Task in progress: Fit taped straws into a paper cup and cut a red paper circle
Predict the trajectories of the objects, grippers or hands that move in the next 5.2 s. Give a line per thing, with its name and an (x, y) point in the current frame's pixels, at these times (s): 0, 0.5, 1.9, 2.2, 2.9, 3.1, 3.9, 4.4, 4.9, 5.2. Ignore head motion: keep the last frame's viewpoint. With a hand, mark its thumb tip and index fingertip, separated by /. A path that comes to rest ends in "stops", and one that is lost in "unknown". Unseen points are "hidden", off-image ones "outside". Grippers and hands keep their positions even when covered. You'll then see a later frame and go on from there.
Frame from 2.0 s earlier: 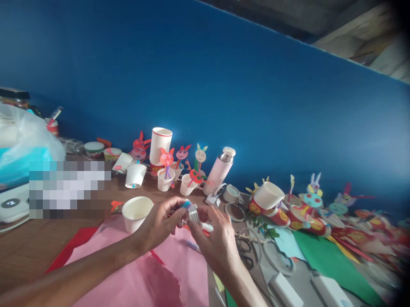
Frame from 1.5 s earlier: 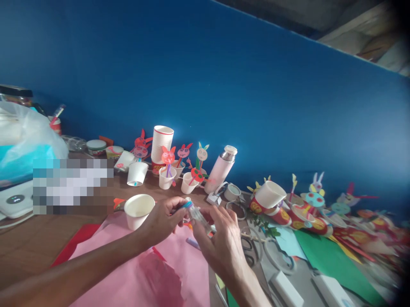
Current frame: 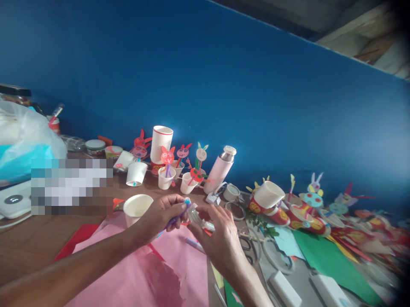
bundle of blue and purple straws: (172, 222) (171, 223) (171, 230) (169, 230) (169, 235) (168, 235) (161, 242) (178, 220) (181, 220) (182, 205)
roll of clear tape: (195, 218) (195, 218) (196, 225) (193, 228) (195, 229) (191, 244) (187, 255) (196, 240) (194, 240) (189, 224)
left hand: (190, 203)/(187, 211) (190, 203)/(186, 206) (191, 214)/(189, 212) (189, 215)/(185, 215) (188, 224)/(187, 223) (189, 224)/(197, 220) (188, 229)/(193, 230) (191, 223)/(198, 225) (194, 219)/(192, 230) (190, 206)/(190, 211)
right hand: (191, 224)/(196, 215) (192, 222)/(195, 214) (195, 230)/(193, 209) (190, 239)/(188, 212) (190, 236)/(189, 215) (192, 237)/(186, 213) (193, 235)/(183, 234) (199, 222)/(193, 220) (200, 220)/(195, 214) (195, 223)/(197, 225)

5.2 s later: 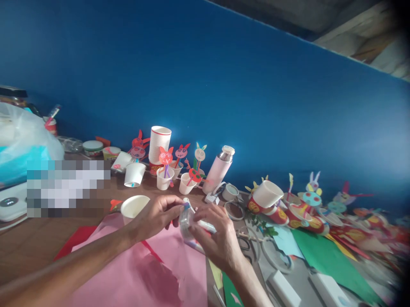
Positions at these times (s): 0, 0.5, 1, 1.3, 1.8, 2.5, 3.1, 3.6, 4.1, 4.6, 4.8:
bundle of blue and purple straws: (179, 206) (177, 204) (175, 205) (179, 209) (178, 221) (179, 217) (175, 227) (167, 230) (164, 236) (168, 234) (183, 224)
roll of clear tape: (187, 224) (187, 219) (191, 219) (193, 218) (196, 220) (195, 220) (198, 219) hidden hidden hidden hidden
left hand: (187, 206)/(188, 211) (187, 206)/(187, 209) (186, 204)/(187, 207) (186, 204)/(186, 210) (190, 208)/(186, 220) (188, 207)/(186, 213) (191, 209)/(190, 219) (190, 209)/(187, 219) (188, 216)/(189, 217) (191, 215)/(190, 224) (194, 224)/(195, 227)
right hand: (193, 224)/(195, 225) (186, 229)/(191, 231) (191, 223)/(197, 233) (197, 217)/(204, 232) (196, 218)/(192, 219) (197, 218)/(194, 223) (195, 215)/(195, 224) (194, 218)/(191, 220) (193, 224)/(188, 206) (195, 224)/(192, 226) (197, 222)/(195, 226)

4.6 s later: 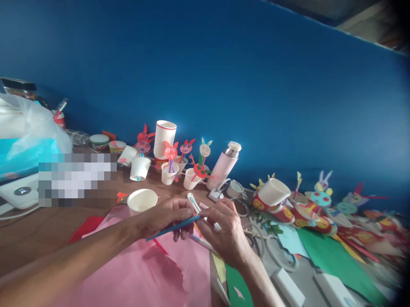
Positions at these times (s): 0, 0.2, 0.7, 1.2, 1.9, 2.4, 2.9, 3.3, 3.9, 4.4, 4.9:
bundle of blue and purple straws: (173, 228) (188, 219) (189, 209) (183, 216) (172, 225) (185, 212) (183, 206) (184, 206) (176, 228) (178, 227) (180, 232)
left hand: (196, 210)/(195, 219) (199, 219)/(200, 222) (194, 205)/(194, 214) (196, 204)/(193, 213) (194, 206)/(193, 219) (199, 214)/(199, 212) (191, 207)/(199, 204) (190, 206)/(196, 210) (198, 211)/(200, 216) (199, 212)/(197, 211) (197, 207)/(193, 212)
right hand: (200, 219)/(197, 221) (202, 218)/(200, 221) (199, 216)/(197, 210) (200, 213)/(199, 206) (198, 216)/(194, 208) (200, 215)/(196, 211) (196, 216)/(196, 200) (196, 214)/(196, 199) (201, 213)/(199, 210) (202, 215)/(196, 212) (198, 214)/(194, 211)

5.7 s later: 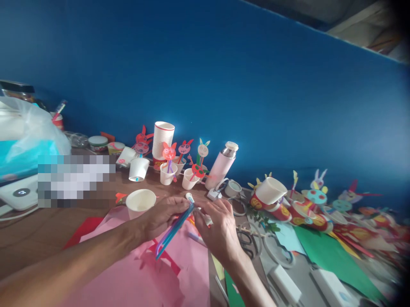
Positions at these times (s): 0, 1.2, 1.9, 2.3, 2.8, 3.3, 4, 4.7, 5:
bundle of blue and purple straws: (175, 230) (165, 222) (179, 193) (179, 194) (180, 192) (166, 213) (154, 212) (159, 215) (161, 216)
left hand: (191, 203)/(192, 210) (189, 191)/(184, 197) (187, 196)/(191, 192) (184, 193)/(191, 191) (183, 192)/(189, 190) (189, 192)/(190, 197) (181, 184)/(179, 195) unknown
right hand: (198, 213)/(193, 207) (194, 197)/(188, 195) (190, 205)/(184, 190) (191, 205)/(185, 187) (192, 200)/(189, 193) (192, 202)/(191, 199) (188, 201)/(182, 188) (188, 199)/(186, 188) (189, 201)/(186, 191)

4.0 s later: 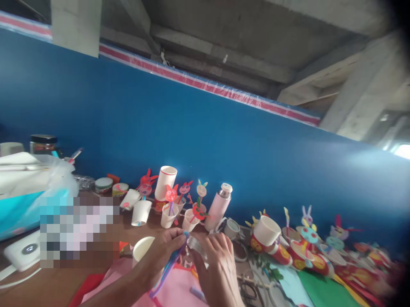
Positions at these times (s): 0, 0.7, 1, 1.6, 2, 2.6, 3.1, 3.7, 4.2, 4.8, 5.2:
bundle of blue and purple straws: (168, 265) (173, 268) (175, 269) (176, 274) (174, 273) (182, 252) (187, 245) (186, 243) (187, 245) (188, 245) (183, 248)
roll of clear tape: (197, 249) (200, 249) (201, 251) (202, 256) (201, 253) (200, 255) (199, 256) (197, 257) (197, 256) (199, 256) (198, 253)
right hand: (195, 250)/(190, 237) (197, 249)/(195, 237) (197, 250)/(194, 240) (199, 253)/(194, 239) (198, 252)/(194, 236) (197, 252)/(193, 238) (194, 252)/(193, 236) (195, 250)/(196, 257) (197, 253)/(196, 256) (198, 252)/(196, 248) (195, 251)/(194, 243)

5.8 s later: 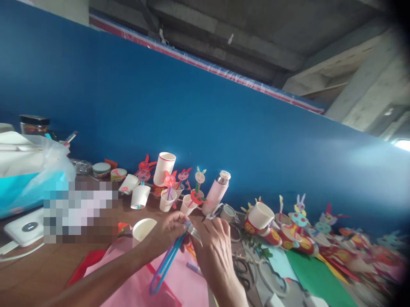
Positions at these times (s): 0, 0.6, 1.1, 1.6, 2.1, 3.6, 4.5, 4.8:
bundle of blue and purple straws: (168, 259) (178, 266) (182, 269) (182, 269) (185, 248) (185, 264) (190, 263) (189, 266)
roll of clear tape: (194, 233) (196, 235) (198, 236) (199, 233) (192, 214) (195, 220) (198, 221) (199, 223)
black-handled scissors: (241, 271) (241, 271) (241, 271) (241, 271) (241, 271) (216, 299) (196, 281) (196, 284)
left hand: (191, 223)/(190, 227) (191, 227)/(188, 232) (191, 230)/(187, 234) (190, 227)/(189, 229) (184, 212)/(186, 214) (185, 219)/(179, 223) (186, 222)/(180, 227) (188, 223)/(182, 229)
right hand: (193, 234)/(189, 222) (192, 235)/(186, 222) (191, 239)/(187, 230) (191, 237)/(188, 226) (227, 240)/(222, 236) outside/(205, 298) (201, 304)/(189, 276) (198, 296)/(190, 276)

